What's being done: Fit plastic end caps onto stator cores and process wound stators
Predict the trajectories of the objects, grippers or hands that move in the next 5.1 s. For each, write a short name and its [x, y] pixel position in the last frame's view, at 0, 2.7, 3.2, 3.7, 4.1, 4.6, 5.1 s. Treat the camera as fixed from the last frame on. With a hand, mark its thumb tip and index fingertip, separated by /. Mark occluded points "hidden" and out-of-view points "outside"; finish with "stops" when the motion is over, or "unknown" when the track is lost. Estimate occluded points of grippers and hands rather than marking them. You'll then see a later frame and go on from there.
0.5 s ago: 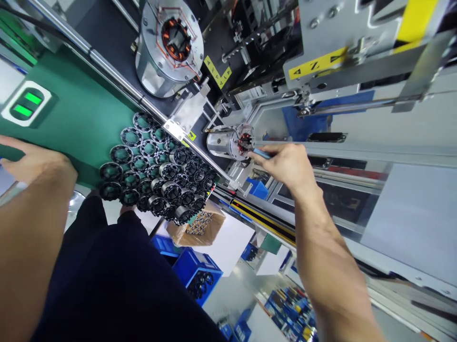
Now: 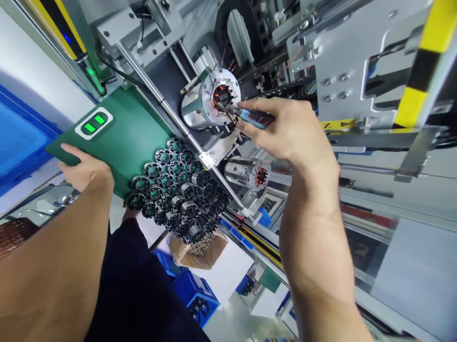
small wire cutters: [246, 115] hidden outside stops
copper-wound stator: [261, 176] [261, 176] [261, 176] [260, 172] [260, 170] [270, 173] [252, 268]
right hand: [238, 126]/[236, 108] [127, 244]/[132, 231] [241, 175]/[251, 165] unknown

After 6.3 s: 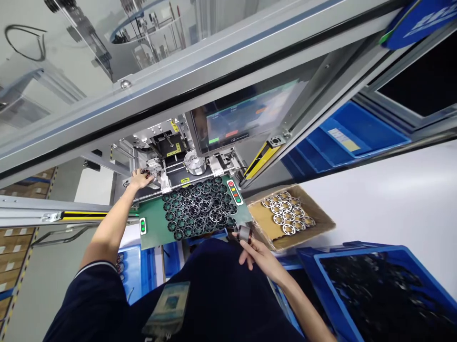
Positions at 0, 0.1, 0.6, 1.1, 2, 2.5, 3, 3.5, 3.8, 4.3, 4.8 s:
copper-wound stator: [244, 233] [243, 232] [235, 220] [186, 235] [157, 216] stops
copper-wound stator: [146, 174] [145, 174] [136, 170] [153, 216] [151, 218] [147, 215] stops
right hand: [237, 239]/[229, 233] [237, 237]/[229, 232] [229, 225]/[224, 223] [190, 244]/[195, 249] [163, 230]/[164, 222] [211, 244]/[208, 240] [215, 219]/[215, 216] [217, 229]/[217, 226] [214, 234]/[216, 237] [217, 222]/[220, 220] [214, 221]/[217, 220]

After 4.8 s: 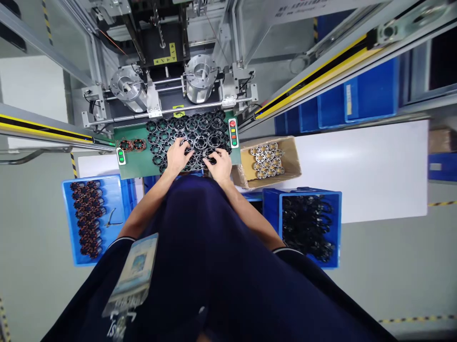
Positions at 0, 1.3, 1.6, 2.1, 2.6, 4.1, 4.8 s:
stator core with black end caps: [213, 160] [219, 151] [218, 136] [224, 131] [218, 143] [204, 70] [199, 80]
stator core with black end caps: [187, 150] [175, 173] [175, 174] [177, 174] [177, 174] [154, 191] [153, 193]
left hand: [191, 151]/[189, 150] [186, 174]/[172, 183] [186, 175]/[172, 183] [188, 176]/[172, 183] [188, 175]/[174, 181] [157, 187]/[161, 191] [163, 191]/[150, 190]
right hand: [204, 159]/[208, 159] [221, 167]/[231, 114] [217, 141]/[227, 119] [214, 154]/[227, 103] [226, 144]/[213, 117] [202, 86]/[200, 67] [201, 98]/[200, 70]

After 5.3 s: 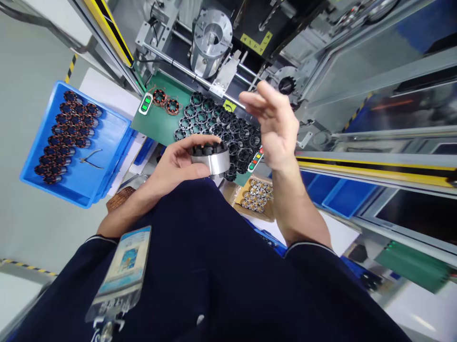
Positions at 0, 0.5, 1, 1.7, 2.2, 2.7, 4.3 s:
stator core with black end caps: [211, 159] [220, 140] [214, 130] [201, 118] [220, 43] [219, 35] hidden
left hand: [218, 169]/[217, 143] [217, 128]/[215, 138] [215, 118]/[214, 122] [156, 101]/[171, 118] [138, 117]/[153, 129] unknown
right hand: [265, 133]/[259, 80] [212, 165]/[219, 129] [218, 147]/[219, 121] [206, 112]/[193, 106] [206, 62]/[222, 32] [212, 53]/[219, 29] outside/[197, 5]

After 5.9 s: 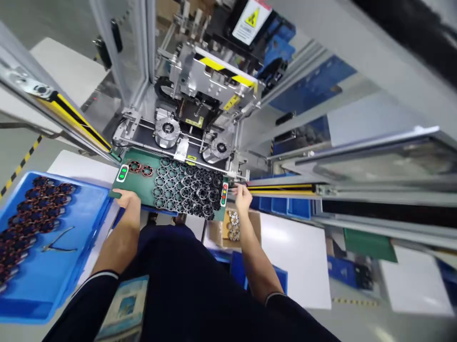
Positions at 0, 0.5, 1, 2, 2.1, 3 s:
right hand: [227, 185]/[230, 184] [214, 209]/[218, 205] [222, 249]/[222, 245] [230, 283]/[232, 277] [231, 279]/[234, 273] [228, 258]/[232, 254]

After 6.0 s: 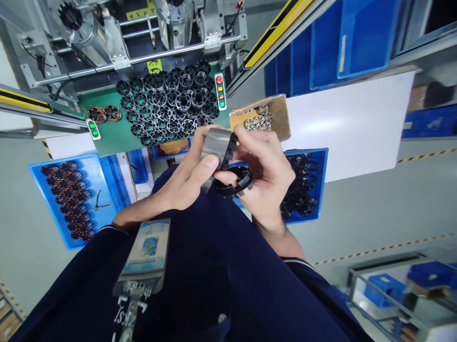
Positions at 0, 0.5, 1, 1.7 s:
silver steel stator core: [216, 147] [201, 137] [198, 131] [189, 126]
silver steel stator core: [208, 181] [204, 175] [204, 176] [196, 169]
black plastic end cap: [230, 151] [219, 137] [219, 131] [209, 125]
black plastic end cap: [234, 181] [241, 184] [220, 179] [211, 172]
left hand: [216, 151]/[221, 137] [191, 115]/[219, 132] [197, 111]/[215, 134] [166, 103]/[211, 115]
right hand: [216, 176]/[233, 126] [229, 175]/[239, 159] [222, 177]/[221, 164] [201, 188]/[214, 157]

